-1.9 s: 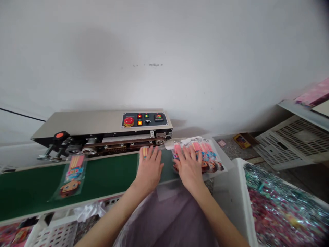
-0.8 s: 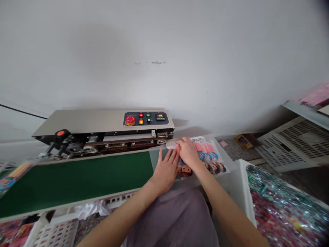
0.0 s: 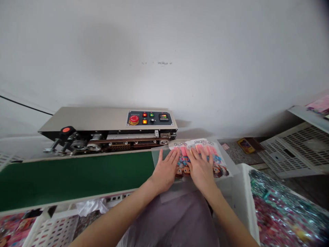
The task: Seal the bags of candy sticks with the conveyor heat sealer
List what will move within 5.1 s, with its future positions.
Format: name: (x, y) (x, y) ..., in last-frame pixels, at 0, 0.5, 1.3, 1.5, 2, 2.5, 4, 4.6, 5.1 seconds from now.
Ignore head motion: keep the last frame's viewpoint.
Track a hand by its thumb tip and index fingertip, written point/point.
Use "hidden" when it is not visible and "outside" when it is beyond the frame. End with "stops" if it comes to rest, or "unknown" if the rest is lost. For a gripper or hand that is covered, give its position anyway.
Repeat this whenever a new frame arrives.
bag of candy sticks: (176, 161) (172, 162) (125, 165) (125, 165) (125, 165) hidden hidden hidden hidden
bag of candy sticks: (185, 161) (185, 161) (178, 163) (176, 166) (169, 186) (178, 171) (107, 167) (107, 167) hidden
bag of candy sticks: hidden hidden hidden hidden hidden hidden (169, 161) (112, 168) (112, 168)
bag of candy sticks: hidden hidden hidden hidden hidden hidden (186, 160) (178, 162) (179, 163)
left hand: (177, 166)/(181, 153) (177, 166)/(178, 154) (178, 174)/(177, 161) (174, 172)/(176, 158) (176, 169)/(173, 171) (168, 165)/(174, 158) (173, 168)/(174, 155) (179, 164)/(180, 152) (181, 168)/(180, 158)
right hand: (191, 160)/(186, 153) (189, 162)/(184, 153) (178, 148)/(176, 145) (178, 149)/(176, 149) (180, 168)/(180, 170) (185, 150)/(181, 154) (181, 160)/(184, 149) (184, 163)/(183, 154) (190, 164)/(187, 156)

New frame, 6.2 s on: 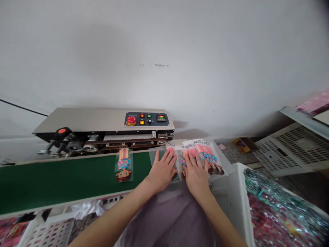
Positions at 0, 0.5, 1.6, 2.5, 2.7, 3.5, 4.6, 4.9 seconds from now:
bag of candy sticks: (172, 163) (135, 163) (135, 163) hidden hidden hidden hidden hidden
bag of candy sticks: (185, 162) (174, 161) (77, 173) hidden hidden hidden hidden hidden
bag of candy sticks: hidden hidden (157, 165) (35, 181) (35, 181) hidden hidden hidden
bag of candy sticks: hidden hidden (174, 160) (125, 167) (125, 167) hidden hidden hidden
bag of candy sticks: hidden hidden (186, 159) (175, 161) (174, 161) (161, 162) (37, 179) hidden
bag of candy sticks: hidden hidden hidden hidden hidden hidden (172, 161) (159, 162)
left hand: (178, 168)/(178, 156) (179, 168)/(178, 156) (168, 164)/(167, 154) (180, 171)/(177, 157) (180, 173)/(178, 159) (165, 168)/(164, 156) (173, 165)/(177, 156) (161, 165)/(164, 156)
right hand: (186, 164)/(184, 153) (191, 160)/(191, 151) (176, 161)/(178, 151) (179, 149)/(173, 147) (177, 148)/(172, 148) (191, 161)/(194, 152) (183, 160)/(182, 150) (178, 165)/(175, 155)

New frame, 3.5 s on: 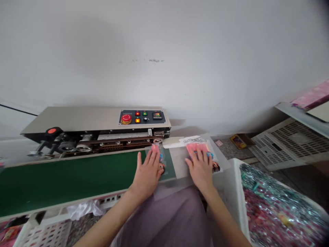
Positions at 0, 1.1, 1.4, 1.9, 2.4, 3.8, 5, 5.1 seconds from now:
bag of candy sticks: (157, 160) (25, 182) hidden hidden hidden hidden hidden hidden
bag of candy sticks: hidden (169, 159) (156, 160) (105, 167) (105, 167) hidden hidden hidden
bag of candy sticks: hidden hidden (176, 161) (173, 160) (167, 159) outside hidden hidden
bag of candy sticks: hidden hidden hidden (180, 160) (177, 159) (90, 172) hidden hidden
bag of candy sticks: hidden hidden hidden hidden hidden (170, 163) (18, 187) (18, 187)
bag of candy sticks: hidden hidden hidden hidden hidden (180, 161) (168, 161) (167, 160)
left hand: (161, 166)/(161, 154) (169, 163)/(174, 154) (158, 164)/(161, 154) (174, 166)/(176, 155) (170, 166)/(171, 154) (175, 165)/(174, 152) (174, 171)/(175, 157) (173, 171)/(175, 157)
right hand: (188, 158)/(191, 149) (180, 158)/(179, 148) (175, 163)/(172, 152) (187, 160)/(183, 151) (181, 163)/(175, 154) (183, 161)/(181, 151) (178, 156)/(178, 149) (178, 157)/(178, 149)

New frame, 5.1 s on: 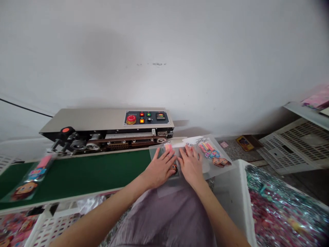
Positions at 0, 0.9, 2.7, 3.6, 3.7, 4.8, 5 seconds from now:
bag of candy sticks: (170, 159) (119, 166) hidden hidden hidden hidden hidden
bag of candy sticks: (188, 158) (174, 160) (57, 171) (170, 164) (173, 160) (139, 162) (119, 164)
left hand: (176, 171)/(177, 158) (172, 164)/(175, 154) (65, 162)/(56, 165) (166, 156)/(165, 153) (166, 156)/(168, 147) (135, 168)/(139, 157) (126, 168)/(131, 159)
right hand: (181, 157)/(180, 149) (178, 159)/(175, 149) (181, 158)/(181, 148) (173, 145)/(173, 150) (177, 142)/(176, 146) (174, 157)/(174, 151) (173, 157)/(173, 152)

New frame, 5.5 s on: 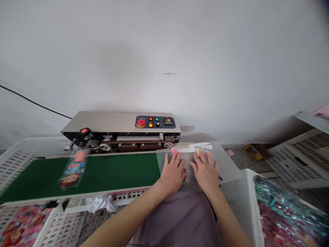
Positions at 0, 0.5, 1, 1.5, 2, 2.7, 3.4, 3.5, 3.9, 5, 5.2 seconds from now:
bag of candy sticks: (178, 164) (151, 162) (101, 168) (101, 168) hidden hidden hidden hidden hidden hidden hidden
bag of candy sticks: hidden (188, 161) (179, 162) (142, 164) (142, 164) hidden hidden hidden hidden hidden hidden
bag of candy sticks: hidden hidden (192, 165) (183, 164) (162, 162) (91, 172) hidden hidden hidden hidden hidden
bag of candy sticks: hidden hidden hidden (192, 165) (182, 163) (182, 164) (183, 193) (186, 181) (180, 162) hidden hidden
left hand: (189, 173)/(186, 159) (167, 164)/(168, 156) (185, 171)/(186, 159) (187, 171)/(187, 159) (171, 169)/(170, 158) (179, 161)/(177, 149) (183, 170)/(182, 169) (177, 169)/(181, 160) (185, 171)/(186, 158) outside outside
right hand: (195, 162)/(194, 155) (183, 160)/(184, 151) (196, 165)/(193, 156) (194, 164)/(190, 156) (184, 162)/(183, 157) (191, 157)/(190, 160) (190, 170)/(189, 172) (191, 159)/(190, 163) (184, 147)/(182, 147) outside outside

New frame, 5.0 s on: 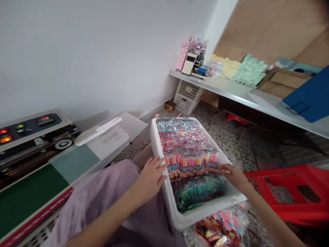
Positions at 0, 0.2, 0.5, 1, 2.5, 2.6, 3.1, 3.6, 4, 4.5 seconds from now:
stack of candy stick bags: (193, 166) (199, 165) (194, 164) (195, 164) (117, 134) (106, 132) (107, 133) (116, 133) (103, 136) (103, 136)
left hand: (164, 172)/(168, 166) (186, 168)/(186, 163) (184, 157)/(185, 147) (187, 163)/(189, 158) (107, 130)/(112, 127) (94, 132)/(99, 127) (99, 134)/(100, 127) (101, 131)/(104, 129) (109, 145)/(104, 133) (104, 149)/(99, 139)
right hand: (221, 170)/(218, 169) (216, 160)/(209, 153) (198, 159)/(191, 147) (199, 165)/(195, 159) (123, 126)/(122, 124) (112, 125)/(109, 124) (113, 126)/(109, 125) (118, 127)/(114, 125) (109, 134)/(103, 128) (109, 139)/(101, 131)

